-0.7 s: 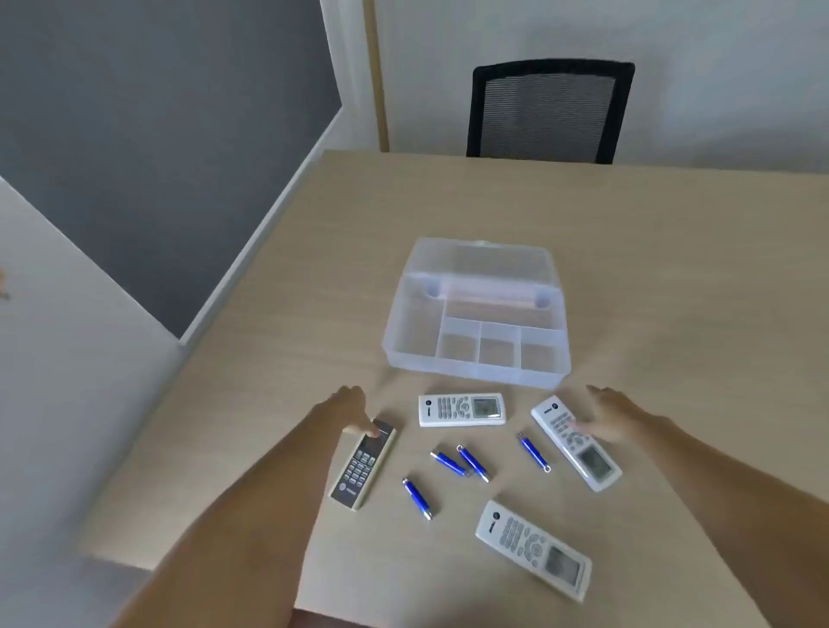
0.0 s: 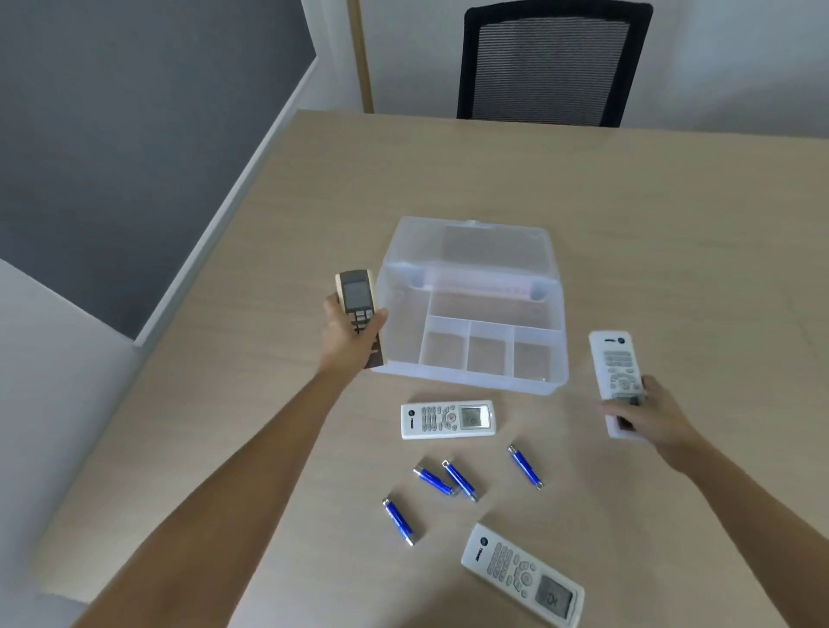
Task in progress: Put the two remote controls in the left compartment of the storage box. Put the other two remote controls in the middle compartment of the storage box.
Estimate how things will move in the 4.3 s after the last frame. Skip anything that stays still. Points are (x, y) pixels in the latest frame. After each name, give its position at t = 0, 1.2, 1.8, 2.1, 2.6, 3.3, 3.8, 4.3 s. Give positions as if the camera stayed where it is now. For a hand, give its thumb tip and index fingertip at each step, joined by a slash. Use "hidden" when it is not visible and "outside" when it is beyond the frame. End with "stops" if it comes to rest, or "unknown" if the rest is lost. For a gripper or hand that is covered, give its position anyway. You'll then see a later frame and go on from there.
dark remote control with cream edges: (360, 317) (412, 322) (414, 332) stops
white remote control: (619, 382) (470, 311) (476, 316) (476, 316) (476, 316) hidden hidden hidden
white remote control: (447, 418) (447, 418) (474, 413) (483, 328) (480, 298) (472, 307) hidden hidden
white remote control: (523, 576) (523, 576) (519, 571) (545, 471) (574, 297) (490, 292) (472, 307) (477, 308)
left hand: (380, 313)/(352, 303) (432, 332)/(434, 318) (461, 435)/(458, 395) (478, 357)/(464, 323) (476, 282)/(483, 281) (391, 295)/(385, 282) (377, 311)/(369, 292) (395, 426)/(402, 427)
right hand: (598, 413)/(613, 392) (485, 313)/(478, 299) (536, 611)/(530, 548) (563, 523)/(572, 487) (568, 320)/(575, 291) (495, 315)/(482, 278) (466, 304)/(472, 310) (506, 433)/(513, 432)

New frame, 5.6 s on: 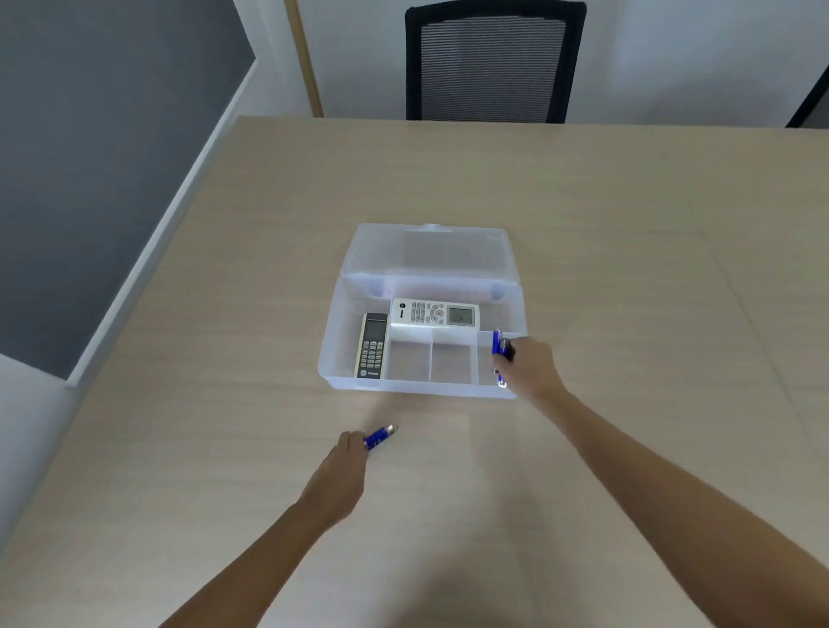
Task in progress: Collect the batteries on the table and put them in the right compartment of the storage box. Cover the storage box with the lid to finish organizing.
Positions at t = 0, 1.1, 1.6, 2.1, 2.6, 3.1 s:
translucent storage box lid: (430, 253) (430, 253) (432, 244) (440, 251) (429, 325) (429, 326)
left hand: (358, 486)/(362, 470) (517, 357)/(486, 346) (397, 380)/(319, 340) (378, 349)/(326, 345) (382, 377)/(335, 346) (385, 376)/(334, 347)
right hand: (505, 360)/(510, 376) (503, 279)/(523, 278) (496, 287)/(505, 277) (600, 207)/(536, 239) (480, 382)/(515, 350) (477, 384)/(523, 355)

